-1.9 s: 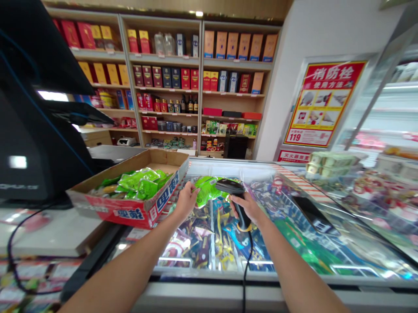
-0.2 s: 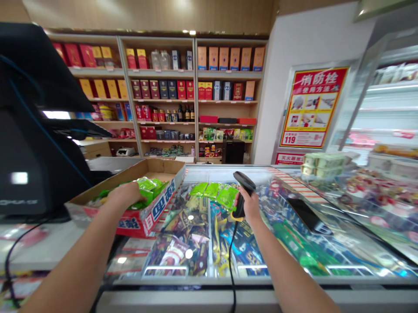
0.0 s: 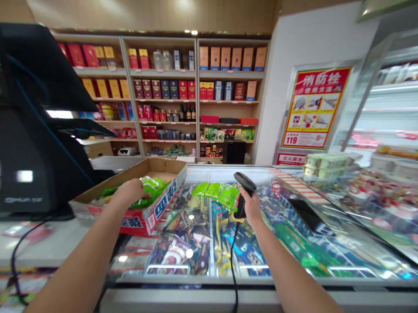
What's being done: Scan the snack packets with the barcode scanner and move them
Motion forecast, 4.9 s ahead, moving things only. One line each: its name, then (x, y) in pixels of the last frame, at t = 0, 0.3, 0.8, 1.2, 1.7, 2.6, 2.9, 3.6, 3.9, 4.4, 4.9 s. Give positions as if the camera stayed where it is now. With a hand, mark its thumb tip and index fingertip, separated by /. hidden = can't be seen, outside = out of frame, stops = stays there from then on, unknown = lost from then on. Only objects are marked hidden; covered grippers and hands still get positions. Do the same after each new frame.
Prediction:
black barcode scanner: (244, 191) (240, 193) (230, 200) (228, 202) (230, 200) (256, 189) (251, 189) (239, 193) (239, 194) (238, 194) (228, 201)
green snack packet: (149, 184) (153, 164) (197, 195) (197, 196) (198, 196) (223, 186) (218, 188) (218, 188) (218, 188) hidden hidden
green snack packet: hidden hidden hidden hidden hidden hidden hidden hidden (145, 183) (203, 188) (203, 198)
left hand: (151, 195)/(142, 194) (149, 169)/(144, 171) (196, 197)/(189, 199) (196, 198)/(190, 199) (195, 198)/(189, 201) (217, 188)/(210, 185) (216, 189)/(209, 182) unknown
right hand: (239, 187)/(239, 195) (235, 189)/(234, 195) (224, 200)/(225, 206) (222, 203)/(224, 209) (224, 199)/(226, 205) (254, 181)/(254, 188) (248, 182)/(248, 189) (234, 189)/(235, 200) (234, 189)/(235, 200) (233, 192)/(232, 198) (222, 206)/(225, 211)

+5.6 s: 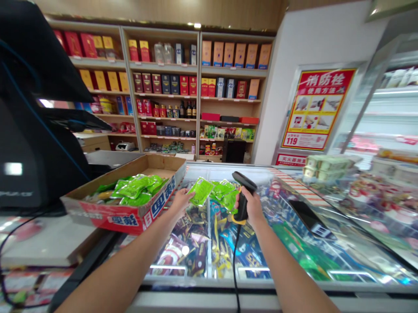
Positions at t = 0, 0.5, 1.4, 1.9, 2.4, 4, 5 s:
black barcode scanner: (244, 191) (247, 190) (243, 192) (241, 193) (234, 197) (243, 191) (239, 193)
green snack packet: (201, 190) (213, 181) (212, 185) (212, 185) hidden hidden hidden
green snack packet: hidden hidden hidden (155, 157) hidden (197, 181) (197, 187)
left hand: (198, 190)/(193, 193) (211, 180)/(207, 180) unknown
right hand: (241, 186)/(239, 191) (244, 185)/(243, 192) (239, 187)/(239, 195) (237, 187)/(237, 197) (230, 196)/(229, 201) (239, 187)/(237, 191) (235, 189)/(235, 198)

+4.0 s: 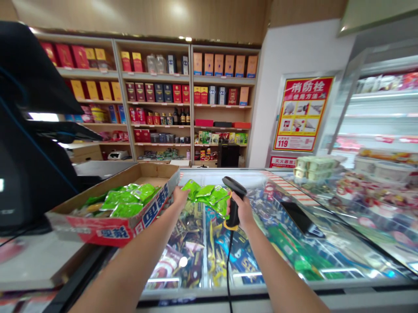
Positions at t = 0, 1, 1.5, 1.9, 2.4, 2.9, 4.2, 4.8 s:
black barcode scanner: (234, 196) (231, 198) (230, 199) (230, 199) (229, 200) (219, 210) (237, 195) (235, 196)
green snack packet: hidden (145, 193) (144, 192) (139, 174) (192, 203) (190, 207) (203, 188) (200, 191)
left hand: (190, 190)/(184, 188) (151, 188)/(144, 188) (138, 199)/(135, 195) (133, 165)/(135, 165) (193, 207)/(191, 196) (191, 208)/(185, 204) (201, 188)/(196, 186) (154, 188)/(146, 189)
right hand: (231, 192)/(229, 196) (227, 194)/(228, 203) (226, 194)/(227, 203) (226, 195)/(225, 203) (226, 196)/(225, 204) (214, 213)/(215, 217) (235, 190)/(233, 194) (233, 191)/(230, 195)

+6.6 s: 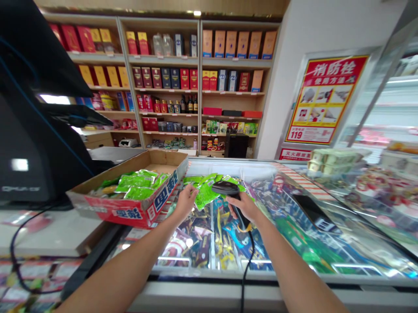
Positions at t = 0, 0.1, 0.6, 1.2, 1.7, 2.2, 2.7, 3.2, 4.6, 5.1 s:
black barcode scanner: (232, 197) (232, 196) (238, 191) (260, 183) (257, 183) (252, 184) (248, 185) (235, 193) (237, 189) (237, 190)
green snack packet: (205, 194) (205, 194) (207, 190) (225, 176) (224, 181) (224, 181) (224, 181) hidden hidden hidden
green snack packet: hidden hidden hidden hidden hidden hidden (168, 154) hidden (201, 176) (202, 178)
left hand: (199, 190)/(194, 194) (198, 190)/(194, 194) (197, 189)/(194, 194) (214, 172)/(214, 174) (199, 175)/(196, 172) unknown
right hand: (225, 198)/(228, 205) (226, 197)/(229, 205) (234, 186)/(233, 192) (261, 176)/(258, 181) (256, 177)/(254, 182) (250, 179)/(247, 184) (246, 180)/(244, 186) (229, 193)/(232, 202) (233, 188)/(233, 197) (231, 188)/(232, 196)

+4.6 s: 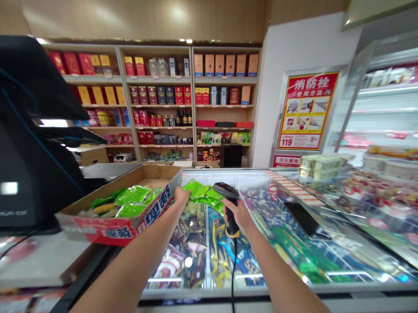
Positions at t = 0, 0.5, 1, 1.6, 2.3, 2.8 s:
black barcode scanner: (228, 201) (227, 201) (227, 202) (226, 203) (223, 207) (223, 208)
green snack packet: hidden hidden (140, 186) (174, 180) (186, 197) (192, 200)
left hand: (192, 191)/(186, 188) (165, 182)/(161, 181) (140, 187)/(132, 184) (178, 184)/(174, 183) (187, 204)/(181, 195) (194, 209)/(187, 198)
right hand: (223, 199)/(224, 208) (222, 200)/(223, 208) (221, 200)/(223, 209) (221, 201)/(222, 209) (218, 207)/(219, 213) (218, 207)/(219, 213)

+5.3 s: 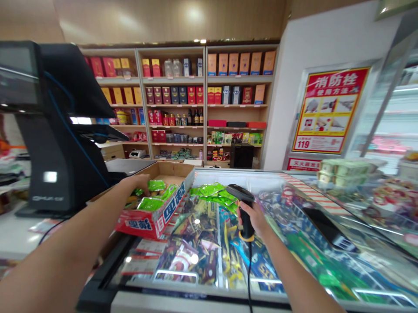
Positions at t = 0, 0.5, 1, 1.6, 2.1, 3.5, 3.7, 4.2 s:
black barcode scanner: (243, 203) (244, 202) (240, 207) (240, 208) (261, 195) (258, 196) (257, 197) (242, 205)
green snack packet: (155, 185) (196, 181) (209, 202) (209, 203) (218, 183) (222, 189) (222, 189) hidden
green snack packet: hidden hidden hidden hidden hidden (171, 184) (173, 165) (208, 199)
left hand: (157, 182)/(151, 178) (199, 184)/(190, 177) (208, 202)/(201, 198) (209, 203)/(201, 198) (218, 182)/(210, 182) (171, 176)/(167, 179) (164, 163)/(164, 165) (200, 196)/(199, 199)
right hand: (238, 201)/(237, 206) (240, 200)/(238, 203) (235, 207)/(236, 213) (234, 207)/(236, 213) (261, 189)/(259, 195) (256, 192)/(255, 198) (254, 192)/(253, 197) (238, 203)/(237, 208)

